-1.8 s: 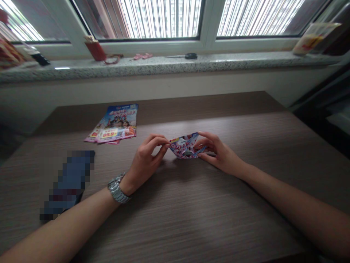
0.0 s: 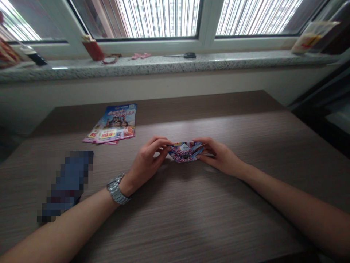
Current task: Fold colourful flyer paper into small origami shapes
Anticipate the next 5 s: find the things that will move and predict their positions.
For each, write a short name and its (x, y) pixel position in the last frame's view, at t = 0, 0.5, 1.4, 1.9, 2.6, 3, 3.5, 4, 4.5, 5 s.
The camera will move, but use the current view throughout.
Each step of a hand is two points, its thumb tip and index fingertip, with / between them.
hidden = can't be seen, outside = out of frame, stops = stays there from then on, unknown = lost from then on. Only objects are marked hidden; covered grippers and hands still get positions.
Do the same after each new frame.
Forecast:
colourful folded paper boat: (185, 152) (186, 153) (186, 154) (186, 154) (187, 158) stops
left hand: (168, 149)/(173, 146) (171, 151)/(175, 149) (176, 161)/(182, 151) (177, 164)/(183, 149) (180, 165)/(185, 153) (179, 165)/(185, 153) (180, 165)/(184, 153) stops
right hand: (199, 158)/(194, 142) (198, 157)/(193, 148) (197, 160)/(191, 145) (195, 161)/(190, 146) (192, 166)/(190, 150) (193, 166)/(190, 153) (193, 166)/(189, 153) (192, 166)/(189, 155) stops

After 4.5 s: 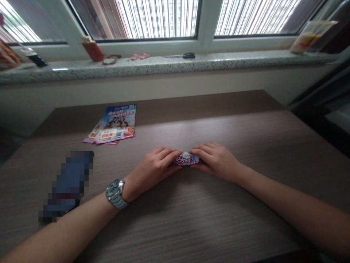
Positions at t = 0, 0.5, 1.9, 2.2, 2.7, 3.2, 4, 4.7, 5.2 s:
colourful folded paper boat: (186, 159) (186, 159) (187, 155) (192, 141) (206, 126) stops
left hand: (180, 166)/(183, 155) (180, 166)/(183, 155) (177, 163)/(182, 152) (174, 157)/(179, 140) (174, 160)/(178, 149) (174, 160)/(178, 150) (174, 160)/(178, 151) (175, 160)/(178, 151) (172, 157)/(174, 145)
right hand: (191, 166)/(189, 156) (192, 166)/(191, 157) (196, 158)/(193, 152) (202, 146)/(199, 139) (213, 130)/(213, 125) (212, 131)/(213, 125) (213, 132)/(211, 124) (197, 156)/(193, 154) (196, 157)/(193, 155)

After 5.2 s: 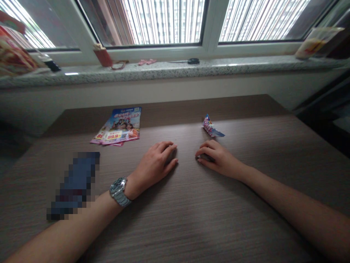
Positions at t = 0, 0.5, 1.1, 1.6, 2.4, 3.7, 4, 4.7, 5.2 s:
colourful folded paper boat: (211, 128) (211, 128) (211, 128) (211, 128) (212, 128) (218, 125) stops
colourful flyer with white back: (124, 125) (124, 125) (125, 128) (150, 133) (176, 140) (183, 149) (183, 155) (190, 167) (190, 167)
left hand: (176, 160)/(178, 148) (154, 145)/(147, 132) (151, 144)/(144, 134) (169, 155)/(169, 143) (184, 174)/(191, 157) (193, 187)/(202, 173) (177, 158)/(178, 143) (185, 170)/(182, 146) (186, 168)/(184, 143)
right hand: (200, 160)/(196, 158) (200, 160)/(196, 157) (200, 160)/(196, 157) (201, 159)/(197, 156) (217, 134)/(215, 130) (199, 158)/(191, 147) (200, 162)/(192, 151) (192, 162)/(187, 145) (190, 166)/(185, 146)

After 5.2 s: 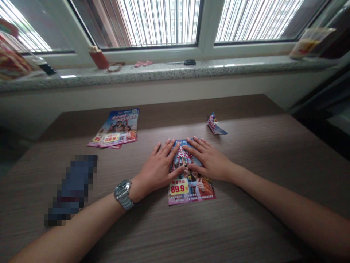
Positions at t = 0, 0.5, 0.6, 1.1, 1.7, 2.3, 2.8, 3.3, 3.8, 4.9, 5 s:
colourful flyer with white back: (188, 169) (188, 169) (188, 169) (187, 168) (185, 164) (184, 162) (184, 159) (183, 159) (183, 160) (185, 155) (184, 155)
left hand: (184, 169)/(182, 145) (184, 167)/(182, 144) (182, 165)/(182, 145) (181, 165)/(180, 144) (178, 161)/(177, 142) (177, 166)/(182, 150) (181, 185)/(183, 152) (180, 185)/(183, 152) (179, 192)/(185, 155) (171, 169)/(184, 163) (173, 169)/(183, 164)
right hand: (188, 167)/(183, 147) (188, 167)/(183, 147) (188, 167)/(183, 145) (190, 161)/(189, 140) (193, 168)/(185, 149) (195, 173)/(186, 154) (197, 174)/(187, 156) (200, 187)/(187, 166) (198, 182)/(187, 166) (201, 183)/(189, 160) (200, 171)/(191, 161)

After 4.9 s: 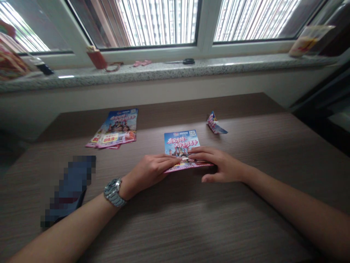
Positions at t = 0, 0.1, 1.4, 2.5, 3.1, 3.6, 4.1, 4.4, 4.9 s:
left hand: (171, 168)/(184, 162) (173, 169)/(183, 163) (176, 162)/(179, 149) (174, 160)/(177, 155) (172, 155)/(170, 142) (170, 155)/(170, 146) stops
right hand: (201, 183)/(189, 159) (200, 171)/(191, 160) (195, 159)/(190, 150) (190, 156)/(189, 142) (190, 152)/(191, 142) (191, 154)/(192, 146) (192, 150)/(192, 146) stops

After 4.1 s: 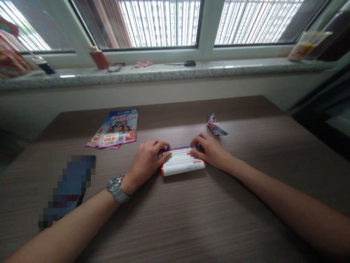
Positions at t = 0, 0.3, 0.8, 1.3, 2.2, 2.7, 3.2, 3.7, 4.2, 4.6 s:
left hand: (170, 153)/(170, 148) (170, 153)/(170, 148) (170, 153)/(169, 148) (169, 153)/(169, 148) (178, 162)/(184, 151) (187, 184)/(193, 166) (187, 184)/(193, 167) (186, 187)/(194, 168) unknown
right hand: (192, 151)/(192, 147) (192, 151)/(192, 147) (191, 150)/(192, 147) (192, 150)/(192, 148) (192, 151)/(192, 147) (192, 150)/(192, 147) (192, 150)/(192, 147) (192, 150)/(192, 148) (192, 151)/(189, 148) (198, 180)/(189, 167)

